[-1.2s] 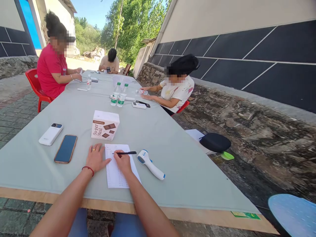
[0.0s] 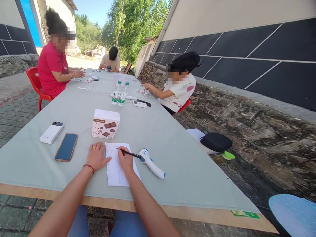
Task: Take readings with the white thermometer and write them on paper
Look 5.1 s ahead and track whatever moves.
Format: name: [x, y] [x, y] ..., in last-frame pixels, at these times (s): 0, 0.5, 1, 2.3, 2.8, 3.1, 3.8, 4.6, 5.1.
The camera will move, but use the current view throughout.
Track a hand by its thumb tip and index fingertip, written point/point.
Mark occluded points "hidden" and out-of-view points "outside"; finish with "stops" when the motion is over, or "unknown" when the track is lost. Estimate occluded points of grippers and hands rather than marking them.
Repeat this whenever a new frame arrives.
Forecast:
black pen: [129, 153] [122, 161] [125, 158] stops
white and blue infrared thermometer: [151, 164] [151, 164] [149, 160] [123, 142] [123, 143] [123, 143] [123, 143] [121, 142] [130, 141]
Super Meal box with chocolate pictures: [106, 124] [106, 124] [107, 123] [116, 124] [116, 124] [116, 124] [116, 125] [114, 123] [103, 119]
left hand: [110, 158]/[106, 148] [98, 139]/[90, 134] [102, 133]/[97, 124] [109, 131]/[105, 126] [109, 131]/[105, 127] [109, 131]/[106, 127] [109, 131]/[105, 126] [107, 130]/[102, 126] [98, 126]/[95, 122]
right hand: [120, 151]/[117, 150] [127, 153]/[117, 147] [145, 163]/[145, 158] [119, 145]/[119, 152] [118, 145]/[116, 150] [118, 145]/[116, 151] [118, 145]/[117, 152] [118, 146]/[116, 151] [124, 148]/[122, 149]

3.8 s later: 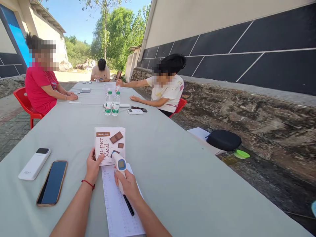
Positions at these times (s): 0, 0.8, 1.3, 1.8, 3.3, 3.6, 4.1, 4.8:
black pen: [126, 199] [126, 199] [126, 199] [126, 199] [126, 199] [126, 199] [125, 193] [125, 191]
white and blue infrared thermometer: [121, 169] [118, 171] [128, 176] [138, 177] [143, 169] [144, 173] stops
Super Meal box with chocolate pictures: [110, 146] [107, 144] [95, 140] [100, 139] stops
left hand: [103, 153]/[99, 146] [101, 152]/[96, 146] [91, 148]/[87, 142] [91, 150]/[88, 145] [95, 156]/[94, 157] [103, 164]/[104, 163] [108, 168]/[107, 168] [104, 169]/[106, 163]
right hand: [116, 171]/[116, 179] [115, 175]/[114, 180] [121, 184]/[119, 184] [129, 186]/[127, 188] [141, 170]/[143, 165] [123, 176]/[127, 180] [121, 184]/[121, 181] [122, 181]/[118, 176]

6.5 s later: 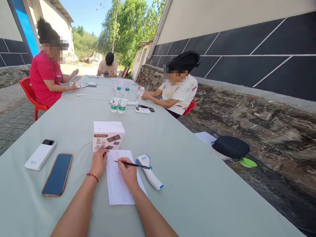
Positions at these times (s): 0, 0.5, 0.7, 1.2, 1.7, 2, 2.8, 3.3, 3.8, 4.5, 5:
left hand: [105, 155]/[110, 152] [105, 157]/[110, 151] [106, 157]/[109, 150] [106, 158]/[109, 153] [107, 158]/[109, 153] [108, 161]/[109, 153] stops

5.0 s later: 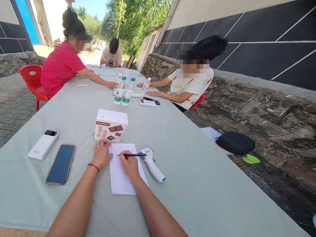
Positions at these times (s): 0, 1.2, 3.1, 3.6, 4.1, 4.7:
black pen: [132, 155] [133, 155] [131, 167] [131, 167] hidden hidden
white and blue infrared thermometer: [152, 166] [152, 166] [148, 157] [148, 145] [139, 149] [128, 156]
Super Meal box with chocolate pictures: [111, 126] [111, 126] hidden [103, 121] [118, 132] [121, 132]
right hand: [121, 155]/[120, 156] [122, 155]/[121, 155] [141, 159]/[146, 158] [140, 150]/[142, 146] unknown

